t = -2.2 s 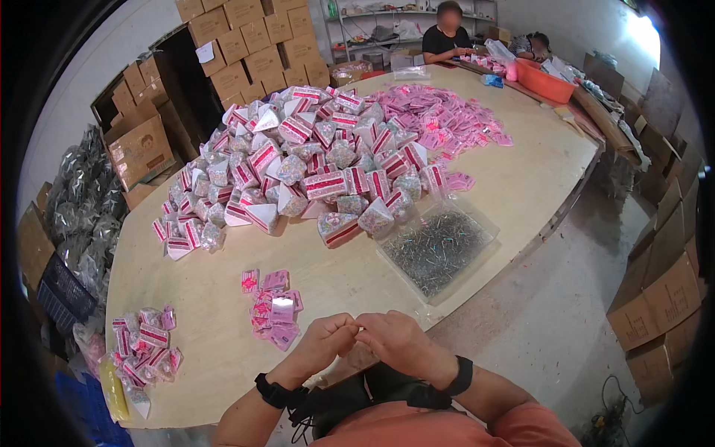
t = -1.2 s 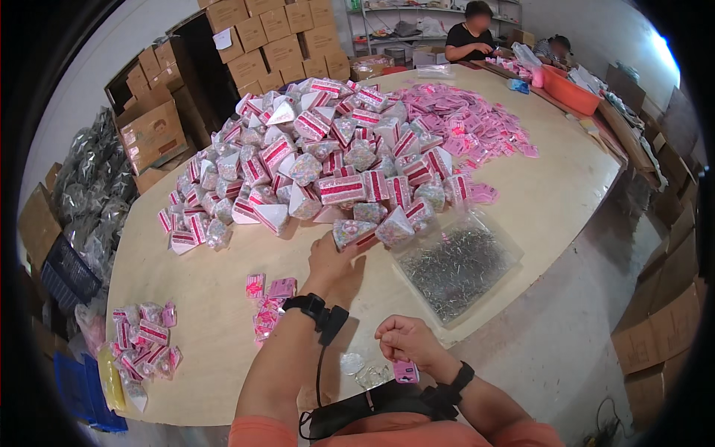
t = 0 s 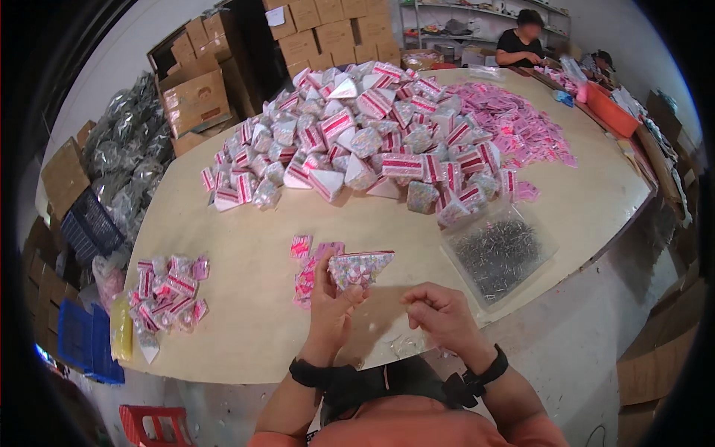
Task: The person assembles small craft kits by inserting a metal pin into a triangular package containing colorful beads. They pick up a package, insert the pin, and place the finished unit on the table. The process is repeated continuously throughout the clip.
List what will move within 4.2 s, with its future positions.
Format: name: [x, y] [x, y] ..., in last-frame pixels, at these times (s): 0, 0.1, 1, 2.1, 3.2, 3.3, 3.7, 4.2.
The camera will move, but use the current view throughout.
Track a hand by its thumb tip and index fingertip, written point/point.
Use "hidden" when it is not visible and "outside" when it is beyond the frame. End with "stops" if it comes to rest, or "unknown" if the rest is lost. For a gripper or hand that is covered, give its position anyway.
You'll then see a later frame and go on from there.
triangular cake-slice package with beads: [357, 268] [353, 277] [339, 304] hidden [230, 315] [206, 309] [199, 322] [199, 322]
pink paper tag: [445, 350] hidden hidden hidden [268, 316] [236, 310] [230, 318] [222, 330]
thin metal pin: [400, 299] [387, 297] [361, 315] [367, 315] hidden hidden hidden hidden
left hand: [362, 287]/[335, 249] [359, 296]/[327, 257] [360, 322]/[310, 275] unknown
right hand: [408, 305]/[402, 302] [400, 307]/[394, 300] [372, 322]/[367, 312] [376, 319]/[376, 318] [426, 291]/[429, 289] [468, 270]/[470, 266] [492, 274]/[494, 267] [494, 268]/[497, 262]

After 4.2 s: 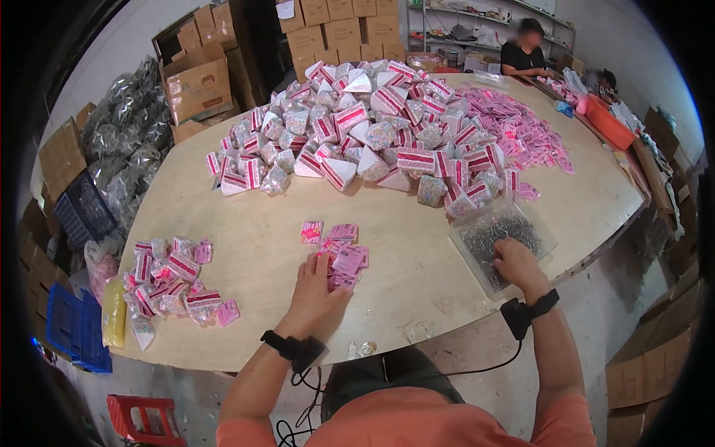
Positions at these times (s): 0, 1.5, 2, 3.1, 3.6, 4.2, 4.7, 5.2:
pink paper tag: [312, 231] [303, 235] [307, 257] [378, 305] [387, 325] [427, 346] [425, 354] hidden
thin metal pin: hidden hidden [501, 229] [395, 284] [387, 304] [381, 307] [375, 330] [379, 317]
left hand: [344, 290]/[324, 254] [299, 236]/[292, 230] [296, 243]/[301, 244] [364, 292]/[367, 287] [381, 299]/[377, 302] [389, 315]/[393, 284] [369, 331]/[365, 324] [373, 310]/[367, 326]
right hand: [497, 262]/[499, 257] [499, 245]/[499, 245] [503, 236]/[503, 234] [403, 291]/[405, 287] [396, 289]/[396, 290] [381, 311]/[384, 319] [381, 326]/[381, 326] [377, 324]/[380, 309]

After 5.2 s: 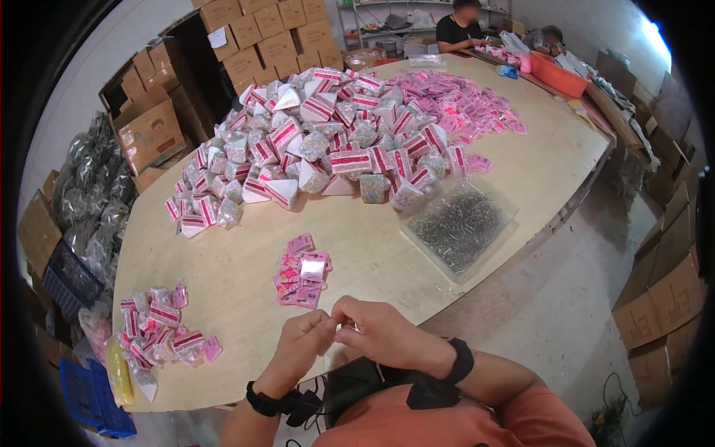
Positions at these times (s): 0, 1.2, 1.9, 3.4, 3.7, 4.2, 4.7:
triangular cake-slice package with beads: [407, 198] [405, 199] [333, 244] [309, 297] stops
thin metal pin: [338, 326] hidden [379, 297] [331, 315] stops
left hand: [332, 321]/[331, 337] [403, 185]/[382, 200] [309, 255]/[336, 246] [307, 317]/[288, 286] [306, 317]/[293, 287] [307, 320]/[292, 289] [315, 323]/[289, 291]
right hand: [338, 333]/[337, 319] [379, 308]/[376, 310] [384, 297]/[378, 298] [344, 321]/[336, 310] [341, 319]/[335, 312] [343, 317]/[333, 312] [347, 317]/[336, 312]

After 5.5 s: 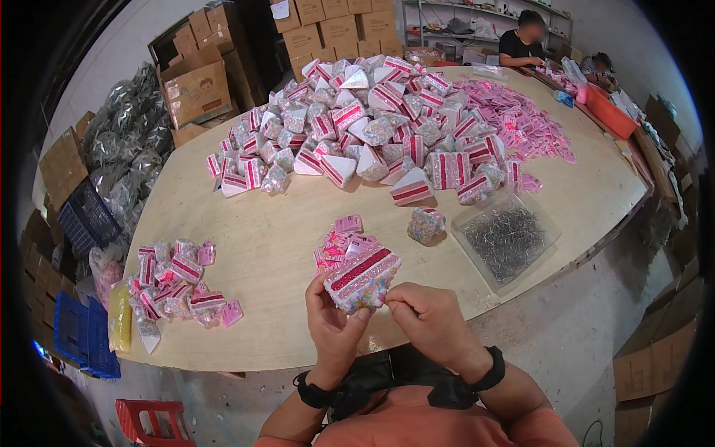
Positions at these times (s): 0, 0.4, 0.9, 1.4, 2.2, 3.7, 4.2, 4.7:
triangular cake-slice package with beads: [362, 278] [327, 297] [219, 299] [198, 281] [240, 266] [207, 266] stops
pink paper tag: hidden hidden [263, 292] [223, 280] hidden hidden hidden hidden
pink paper tag: hidden hidden hidden hidden hidden hidden [339, 235] [347, 255]
thin metal pin: hidden hidden hidden hidden [512, 230] [466, 274] [449, 268] [396, 282]
left hand: [367, 310]/[330, 270] [377, 310]/[342, 272] [239, 310]/[228, 298] [204, 287]/[182, 276] [285, 280]/[274, 262] [368, 254]/[356, 221] [351, 240]/[337, 219] [342, 261]/[345, 231]
right hand: [396, 303]/[388, 298] [389, 302]/[396, 293] [396, 308]/[394, 306] [500, 256]/[500, 248] [516, 224]/[515, 225] [470, 265]/[466, 271] [451, 266]/[447, 271] [408, 274]/[407, 273]

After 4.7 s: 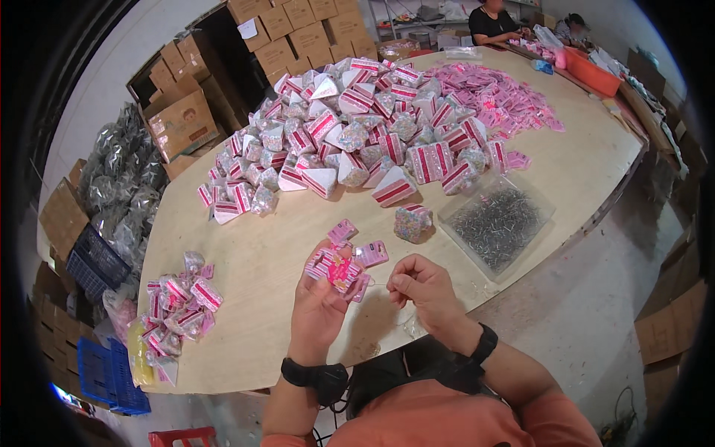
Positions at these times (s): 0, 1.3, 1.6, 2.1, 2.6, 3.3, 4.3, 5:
triangular cake-slice package with beads: [413, 223] [413, 223] [413, 223] [413, 223] [413, 223] [413, 223] [364, 263] [342, 278]
pink paper tag: [331, 267] [379, 327] [399, 342] [386, 341] hidden hidden hidden hidden
thin metal pin: [384, 286] [364, 297] [367, 310] [370, 324] [372, 320] [426, 291] [399, 282] [358, 294]
left hand: [323, 274]/[328, 243] [360, 300]/[355, 302] [363, 324]/[369, 288] [364, 324]/[360, 324] [367, 313]/[369, 323] [388, 233]/[382, 233] [361, 286]/[352, 259] [345, 305]/[338, 269]
right hand: [395, 277]/[394, 275] [371, 296]/[368, 300] [368, 316]/[370, 320] [371, 325]/[369, 321] [376, 325]/[377, 314] [429, 292]/[424, 292] [410, 288]/[403, 278] [372, 299]/[363, 290]

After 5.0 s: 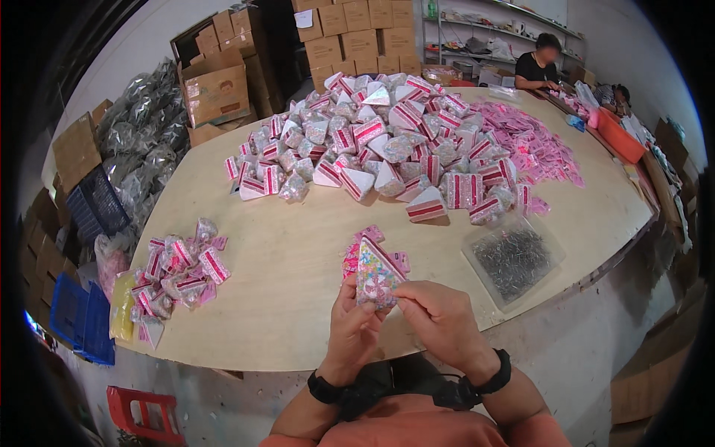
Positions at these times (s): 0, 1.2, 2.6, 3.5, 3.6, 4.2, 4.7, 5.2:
triangular cake-slice package with beads: [378, 276] [360, 283] [387, 290] [380, 289] [381, 291] [386, 288] [327, 278] [307, 281]
thin metal pin: [392, 294] [384, 306] hidden hidden hidden hidden [373, 296] [336, 296]
left hand: [374, 303]/[369, 268] [376, 305]/[346, 271] [386, 309]/[374, 269] [378, 320]/[368, 265] [377, 322]/[369, 269] [379, 309]/[375, 269] [354, 302]/[315, 266] [342, 305]/[295, 269]
right hand: [405, 301]/[399, 290] [392, 318]/[387, 305] [407, 291]/[404, 279] [400, 297]/[394, 286] [399, 295]/[393, 284] [402, 289]/[398, 277] [385, 309]/[377, 291] [357, 314]/[349, 299]

